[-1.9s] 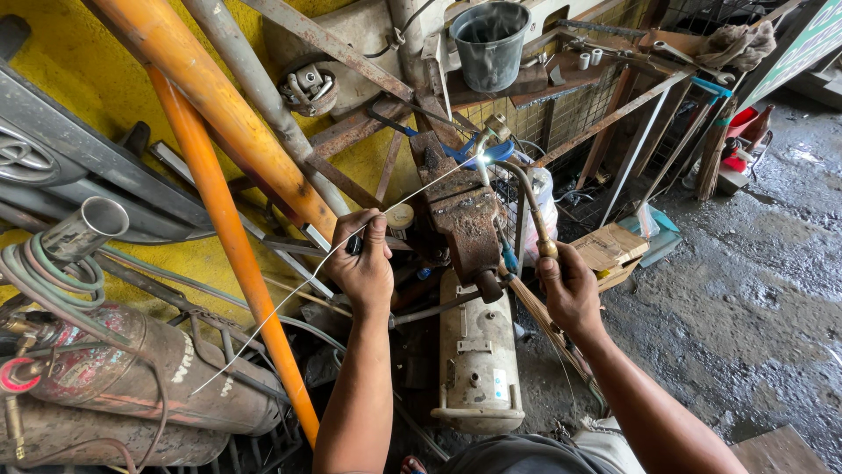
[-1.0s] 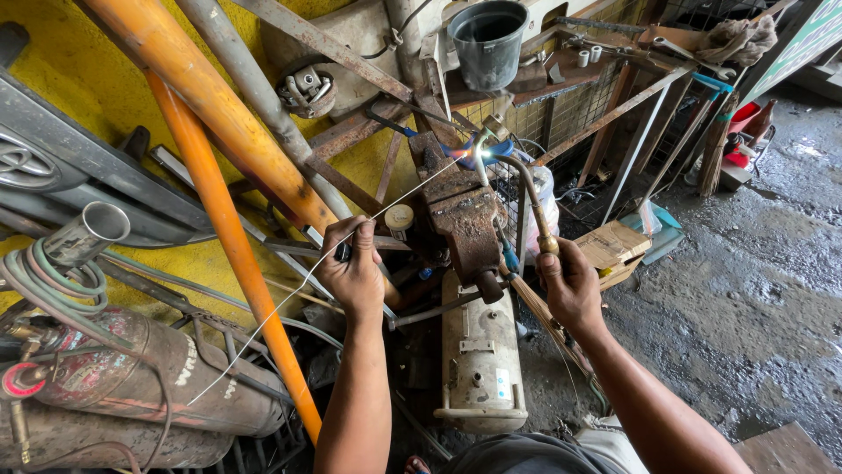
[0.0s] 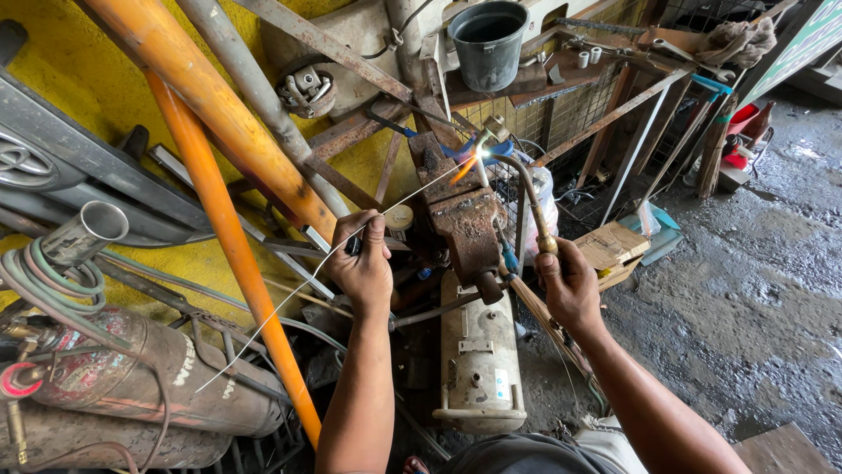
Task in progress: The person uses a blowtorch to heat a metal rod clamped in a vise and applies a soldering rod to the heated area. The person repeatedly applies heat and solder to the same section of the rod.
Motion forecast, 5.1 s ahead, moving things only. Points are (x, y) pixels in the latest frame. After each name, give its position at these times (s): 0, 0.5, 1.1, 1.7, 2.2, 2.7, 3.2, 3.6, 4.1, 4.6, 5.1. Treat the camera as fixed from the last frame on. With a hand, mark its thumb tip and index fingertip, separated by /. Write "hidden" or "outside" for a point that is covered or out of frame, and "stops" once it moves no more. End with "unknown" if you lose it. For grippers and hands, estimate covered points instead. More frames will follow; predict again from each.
brass gas blowtorch: (545, 240) (546, 239) (546, 240) (544, 244) (543, 252) (547, 242) (540, 230) stops
long thin soldering rod: (334, 250) (330, 251) (326, 254) (325, 251) (338, 280) (348, 287) (364, 314) (375, 312) (381, 302) (376, 309) (382, 303)
small black lighter: (353, 245) (346, 247) (343, 250) (344, 246) (357, 271) (367, 278) (384, 288) (393, 286) (397, 281) (391, 292) (398, 281)
left hand: (380, 219)/(375, 214) (372, 222)/(366, 217) (369, 224)/(363, 219) (371, 222)/(367, 216) (384, 246)/(377, 240) (390, 249)/(381, 244) (404, 252)/(395, 249) (410, 250)/(401, 246) (412, 247)/(405, 243) (408, 258)/(399, 254) (413, 246)/(406, 243)
right hand: (542, 256)/(540, 247) (543, 255)/(541, 248) (541, 256)/(541, 247) (539, 260)/(539, 251) (540, 269)/(540, 259) (547, 256)/(540, 247) (546, 244)/(534, 235) (540, 238)/(526, 227) (543, 241)/(529, 233) stops

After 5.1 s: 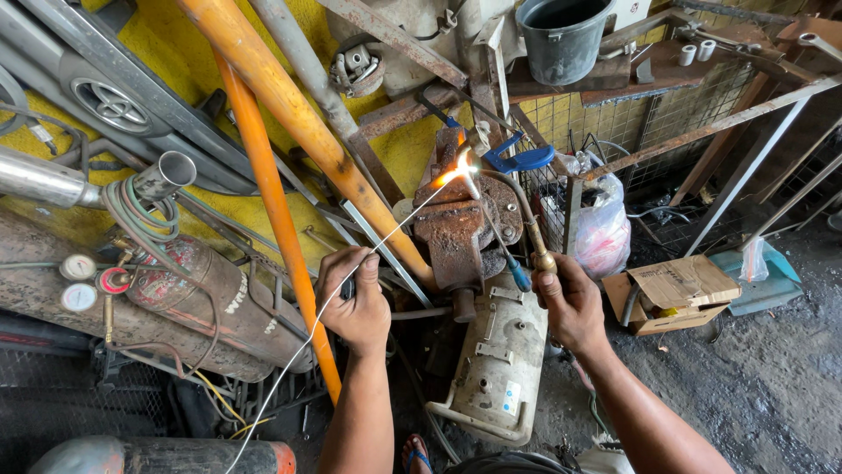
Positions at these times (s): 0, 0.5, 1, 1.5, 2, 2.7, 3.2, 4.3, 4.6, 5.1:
brass gas blowtorch: (542, 255) (541, 254) (539, 256) (547, 268) (545, 290) (541, 278) (535, 266) stops
long thin soldering rod: (324, 307) (314, 309) (313, 308) (277, 274) (296, 251) (270, 251) (275, 262) (272, 285) (276, 286) (287, 280)
small black lighter: (347, 288) (331, 299) (335, 293) (297, 270) (321, 250) (285, 253) (307, 252) (301, 271) (308, 269) (318, 267)
left hand: (374, 256)/(365, 252) (358, 268)/(348, 263) (364, 261)/(353, 256) (314, 246)/(312, 243) (337, 234)/(335, 233) (314, 233)/(306, 227) (343, 226)/(332, 219) (335, 241)/(323, 235) (343, 239)/(331, 233) (350, 239)/(338, 233)
right hand: (542, 273)/(537, 260) (540, 271)/(535, 257) (537, 272)/(534, 258) (543, 287)/(540, 273) (539, 309)/(542, 294) (533, 293)/(536, 278) (529, 283)/(531, 269) (527, 277)/(528, 265) (527, 278)/(528, 264) (534, 280)/(533, 268)

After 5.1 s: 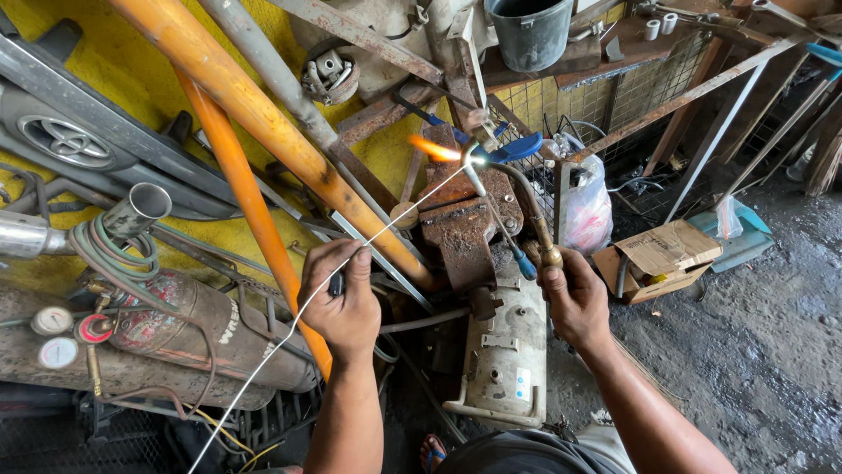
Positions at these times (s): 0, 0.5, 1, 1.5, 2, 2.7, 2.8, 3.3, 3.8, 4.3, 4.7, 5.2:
long thin soldering rod: (307, 303) (310, 303) (318, 304) (313, 304) (325, 306) (335, 307) (335, 307) (338, 306) (340, 305) (342, 306) (341, 304) (286, 297)
small black lighter: (337, 284) (336, 288) (343, 289) (332, 297) (344, 295) (354, 296) (354, 296) (357, 297) (354, 300) (362, 294) (360, 292) (306, 293)
left hand: (366, 251)/(354, 246) (366, 253)/(355, 248) (372, 253)/(359, 249) (360, 263)/(349, 259) (374, 260)/(360, 255) (381, 258)/(369, 253) (379, 259)/(368, 254) (382, 259)/(369, 253) (381, 264)/(366, 258) (388, 255)/(375, 250) (387, 253)/(374, 249) (326, 265)/(320, 261)

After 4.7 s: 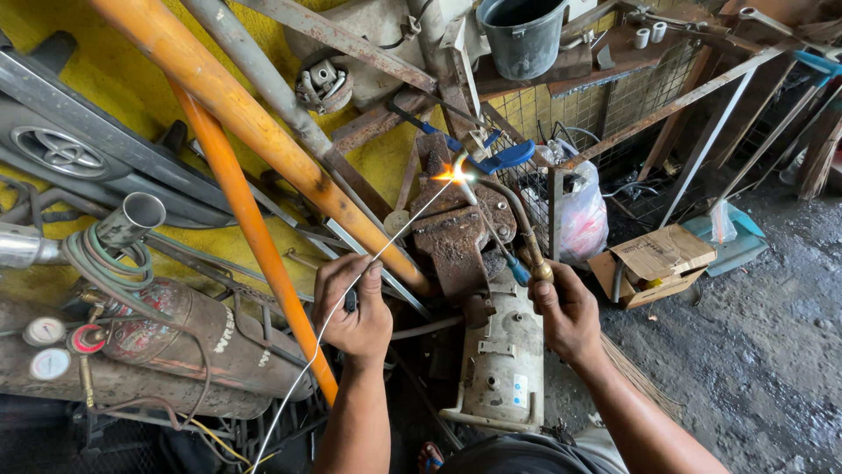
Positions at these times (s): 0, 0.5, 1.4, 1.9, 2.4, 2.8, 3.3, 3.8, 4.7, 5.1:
brass gas blowtorch: (539, 265) (541, 272) (526, 319) (561, 304) (569, 306) (567, 301) (566, 314) (561, 299) stops
long thin soldering rod: (331, 312) (278, 305) (292, 276) (313, 235) (311, 226) (284, 255) (281, 254) (283, 227) (299, 229) (305, 232)
small black lighter: (350, 300) (299, 301) (323, 272) (327, 242) (346, 225) (314, 256) (315, 255) (310, 231) (325, 232) (335, 234)
left hand: (377, 262)/(364, 258) (318, 273)/(313, 269) (339, 255)/(340, 256) (346, 222)/(350, 220) (366, 208)/(369, 204) (332, 239)/(332, 236) (330, 239)/(329, 239) (329, 212)/(333, 208) (348, 213)/(351, 210) (358, 214)/(360, 212)
right hand: (537, 283)/(533, 268) (538, 288)/(535, 271) (517, 341)/(526, 321) (547, 326)/(562, 306) (552, 326)/(568, 304) (547, 320)/(563, 298) (548, 331)/(564, 307) (542, 317)/(560, 294) stops

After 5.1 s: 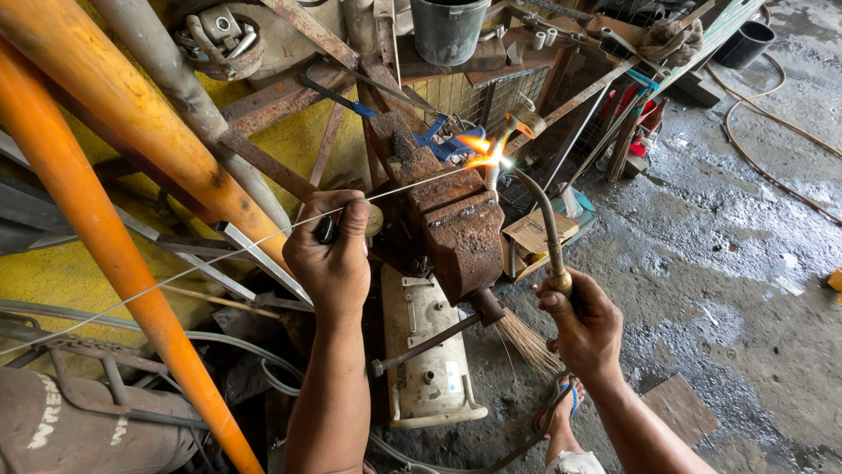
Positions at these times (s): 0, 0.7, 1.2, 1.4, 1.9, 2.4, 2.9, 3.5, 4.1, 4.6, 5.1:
brass gas blowtorch: (558, 275) (556, 277) (559, 278) (566, 276) (553, 275) (531, 301) (535, 308) (539, 255) (524, 231) (519, 230) (518, 242)
long thin soldering rod: (282, 230) (286, 229) (285, 226) (285, 228) (279, 231) (216, 278) (220, 291) (343, 338) (430, 360) (433, 333) (429, 337)
small black lighter: (326, 230) (331, 228) (331, 225) (326, 228) (317, 234) (241, 276) (258, 286) (349, 358) (445, 338) (442, 344) (439, 337)
left hand: (362, 201)/(358, 199) (366, 200)/(362, 198) (367, 196)/(362, 194) (361, 199)/(357, 197) (352, 203)/(348, 200) (263, 242)/(262, 244) (280, 260)/(274, 262) (372, 300)/(359, 298) (447, 277)/(439, 277) (440, 283)/(429, 282) (440, 279)/(431, 278)
right hand: (548, 296)/(550, 274) (544, 299)/(548, 274) (548, 299)/(551, 276) (553, 298)/(555, 274) (543, 297)/(546, 274) (526, 324)/(525, 299) (532, 333)/(529, 305) (548, 275)/(538, 252) (532, 249)/(520, 228) (529, 248)/(516, 227) (528, 259)/(515, 238)

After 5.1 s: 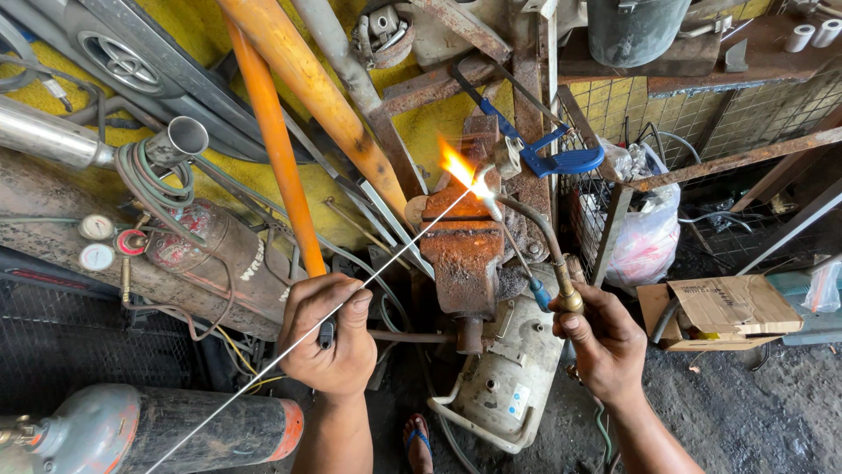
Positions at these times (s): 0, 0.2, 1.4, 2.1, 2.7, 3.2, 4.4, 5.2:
brass gas blowtorch: (568, 295) (572, 294) (571, 292) (615, 329) (643, 369) (647, 389) (563, 424) (556, 424)
long thin soldering rod: (316, 327) (313, 328) (306, 330) (256, 242) (290, 231) (296, 227) (361, 127) (368, 110)
small black lighter: (326, 332) (337, 325) (314, 339) (297, 249) (336, 240) (329, 233) (384, 157) (398, 154)
left hand: (367, 287)/(347, 282) (375, 281)/(357, 276) (354, 291)/(335, 288) (319, 229)/(318, 231) (356, 226)/(356, 227) (348, 217)/(351, 217) (402, 153)/(411, 153) (416, 151)/(425, 149)
right hand: (568, 318)/(569, 289) (572, 316)/(572, 287) (569, 316)/(572, 286) (605, 352)/(617, 326) (630, 386)/(649, 364) (634, 407)/(634, 362) (530, 423)/(561, 412) (522, 425)/(557, 411)

